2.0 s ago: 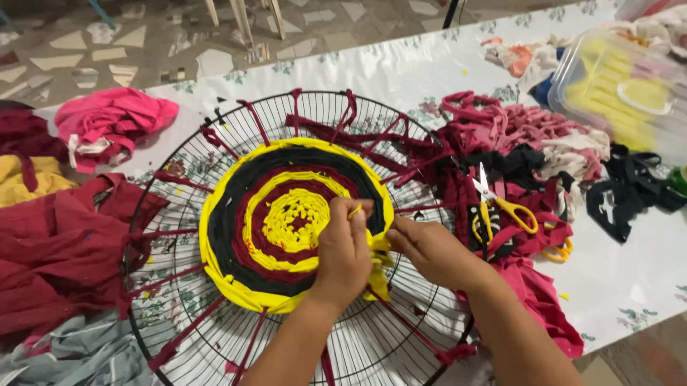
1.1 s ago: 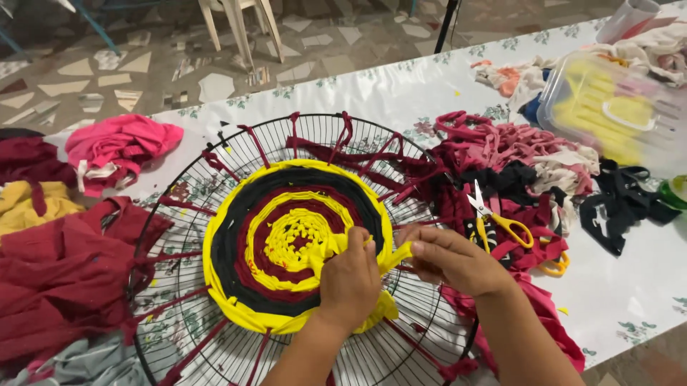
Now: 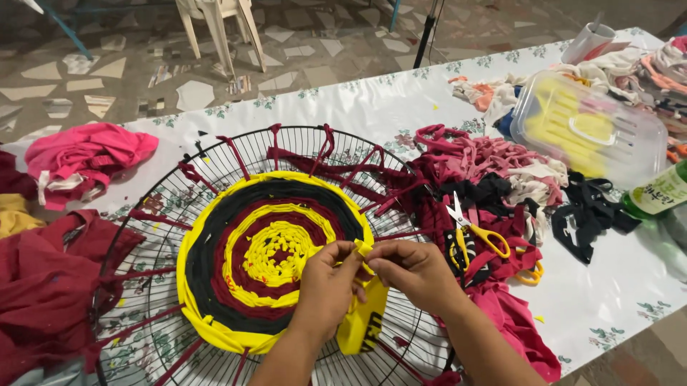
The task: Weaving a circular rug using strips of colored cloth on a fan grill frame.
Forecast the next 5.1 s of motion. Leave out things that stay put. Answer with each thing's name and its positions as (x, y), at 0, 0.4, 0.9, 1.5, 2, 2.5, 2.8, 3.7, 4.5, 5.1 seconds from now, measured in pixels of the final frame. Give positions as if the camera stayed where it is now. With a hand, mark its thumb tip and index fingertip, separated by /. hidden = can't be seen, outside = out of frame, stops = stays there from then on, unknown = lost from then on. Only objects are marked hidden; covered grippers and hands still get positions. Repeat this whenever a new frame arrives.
yellow cloth strip: (365, 295) (363, 295) (365, 296) (367, 296) (368, 294) (368, 297) (379, 287) (366, 295) (354, 270) (369, 270)
left hand: (359, 256)/(365, 251) (358, 254)/(365, 252) (356, 254)/(361, 253) (359, 257)/(362, 251) (364, 258)/(370, 254) (365, 270)/(374, 260) (373, 275)/(377, 263) (359, 255)/(365, 257) (304, 260)/(304, 249) (346, 276)/(346, 217)
right hand: (377, 266)/(370, 262) (374, 262)/(374, 251) (373, 262)/(368, 253) (375, 263)/(371, 253) (378, 262)/(376, 259) (379, 266)/(385, 258) (382, 266)/(381, 253) (380, 265)/(374, 256) (418, 225)/(417, 218) (392, 249)/(388, 238)

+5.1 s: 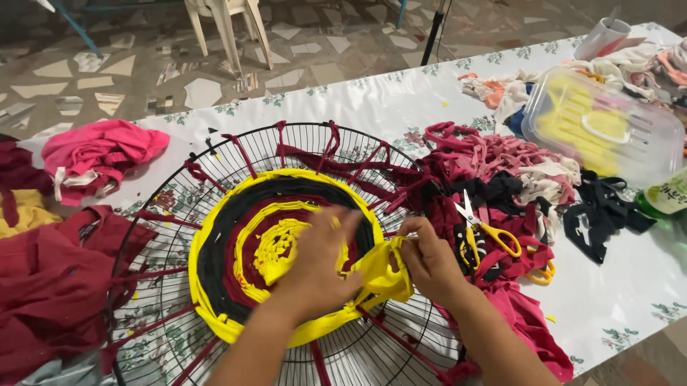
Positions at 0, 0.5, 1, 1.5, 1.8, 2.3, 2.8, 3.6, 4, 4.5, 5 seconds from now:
yellow cloth strip: (381, 268) (301, 210) (280, 267) (319, 206) (330, 219) (283, 262) (277, 263) (276, 271) stops
left hand: (359, 273)/(358, 215) (245, 186)/(264, 185) (365, 252)/(363, 225) (287, 181)/(299, 181) (306, 207)/(312, 206) (384, 252)/(391, 241) (381, 209)/(387, 219) (376, 264)/(383, 256) (381, 261)/(388, 255) (365, 241)/(366, 252) (371, 262)/(378, 248)
right hand: (404, 247)/(401, 236) (419, 227)/(412, 223) (400, 244)/(396, 236) (402, 234)/(397, 230) (391, 240)/(390, 238) (402, 240)/(398, 235) (408, 241)/(404, 229) (396, 252)/(397, 248) (393, 264)/(393, 257) (386, 272)/(382, 273) (381, 284)/(369, 268)

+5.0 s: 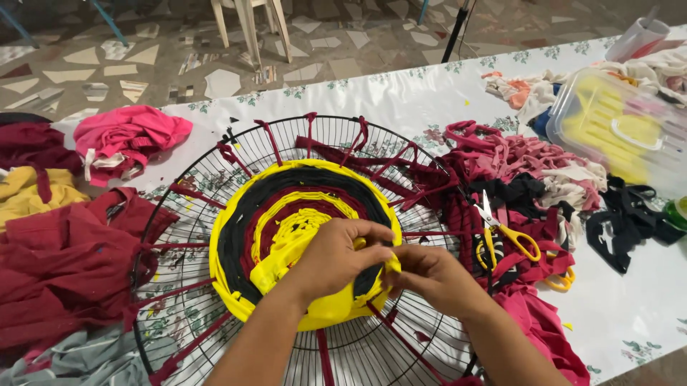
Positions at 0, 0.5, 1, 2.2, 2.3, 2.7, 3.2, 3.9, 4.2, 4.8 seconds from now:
yellow cloth strip: (288, 257) (325, 270) (285, 254) (349, 239) (353, 244) (306, 252) (347, 204) (480, 208) (419, 278) (414, 275)
left hand: (384, 256)/(391, 242) (352, 224)/(346, 227) (360, 210)/(373, 204) (382, 284)/(384, 284) (378, 283)/(380, 274) (369, 279)/(371, 284) (372, 286)/(373, 284) (393, 285)/(389, 285) (392, 274)/(388, 276) (379, 273)/(377, 277)
right hand: (392, 278)/(381, 263) (390, 278)/(389, 256) (390, 288)/(386, 264) (458, 217)/(451, 184) (448, 218)/(443, 197) (342, 262)/(311, 228) (394, 188)/(388, 175) (534, 194)/(519, 178) (435, 265)/(432, 254) (420, 243)/(415, 235)

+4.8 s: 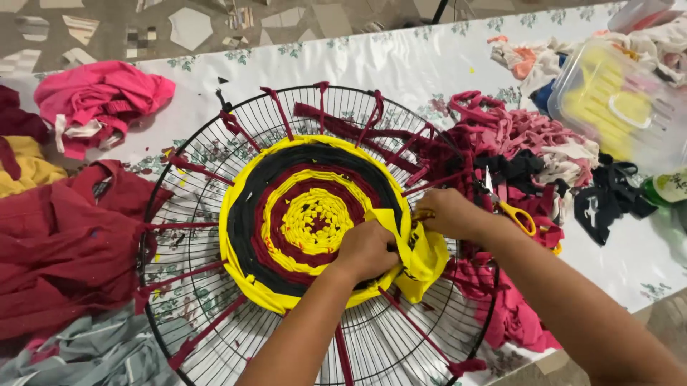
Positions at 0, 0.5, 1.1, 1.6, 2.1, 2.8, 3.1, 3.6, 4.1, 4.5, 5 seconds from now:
yellow cloth strip: (421, 255) (427, 164) (430, 209) (404, 154) (427, 157) (422, 165) (421, 164) (418, 164) (399, 143) (404, 170) (400, 153)
left hand: (389, 254)/(386, 257) (410, 253)/(403, 253) (405, 254)/(401, 252) (402, 218)/(397, 206) (395, 201)/(391, 204) (402, 223)/(406, 218) (407, 210)/(409, 213) (408, 223)/(404, 218) (412, 228)/(413, 219) (388, 166)/(396, 162) (390, 161)/(399, 153)
right hand: (426, 224)/(421, 216) (454, 93)/(459, 92) (438, 201)/(443, 196) (416, 142)/(412, 138) (438, 145)/(437, 139) (428, 152)/(427, 148) (427, 152)/(426, 150) (420, 156)/(421, 141) (403, 130)/(402, 125) (404, 179)/(406, 169) (401, 153)/(400, 152)

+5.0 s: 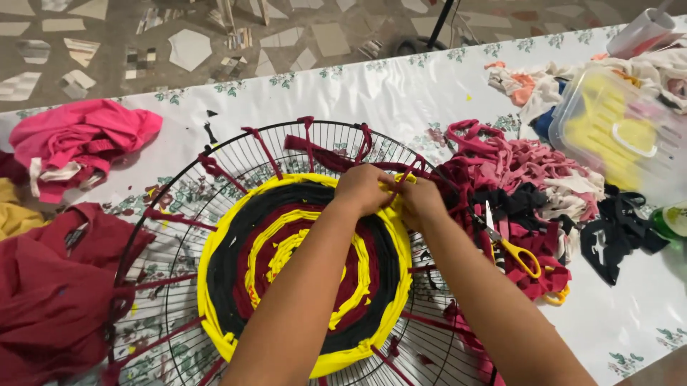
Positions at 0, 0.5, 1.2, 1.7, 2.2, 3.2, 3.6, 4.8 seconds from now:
yellow cloth strip: (397, 189) (378, 176) (326, 189) (339, 203) (340, 207) (338, 191) (339, 194) hidden
left hand: (387, 198)/(396, 190) (367, 167)/(374, 170) (331, 142)/(338, 140) (345, 157)/(348, 165) (357, 175)/(337, 174) (328, 168)/(335, 171) (333, 173)/(341, 162) (356, 154)/(349, 117)
right hand: (398, 187)/(397, 186) (399, 179)/(395, 186) (396, 208)/(392, 211) (398, 208)/(399, 203) (394, 217)/(396, 203) (392, 213)/(389, 204) (349, 211)/(362, 154) (360, 167)/(362, 164)

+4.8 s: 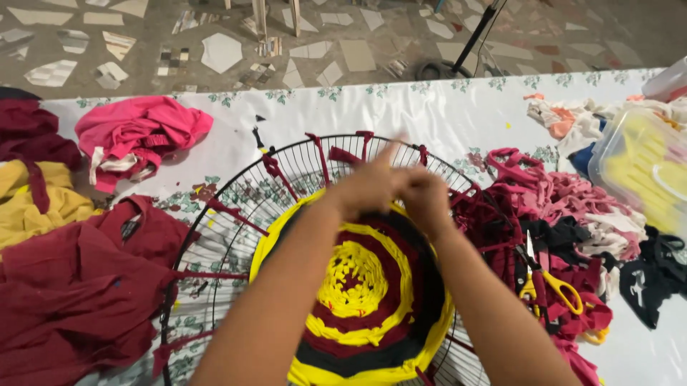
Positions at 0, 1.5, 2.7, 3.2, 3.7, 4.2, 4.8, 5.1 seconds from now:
yellow cloth strip: hidden (322, 164) (318, 218) stops
left hand: (411, 175)/(401, 136) (304, 159)/(306, 146) (321, 183)/(319, 198) (304, 192)/(310, 196) (303, 193)/(318, 198) stops
right hand: (399, 184)/(400, 181) (392, 178)/(390, 154) (385, 198)/(387, 194) (380, 201)/(380, 199) (361, 194)/(361, 191) (364, 198)/(361, 192) (354, 194)/(347, 195) (356, 194)/(359, 189)

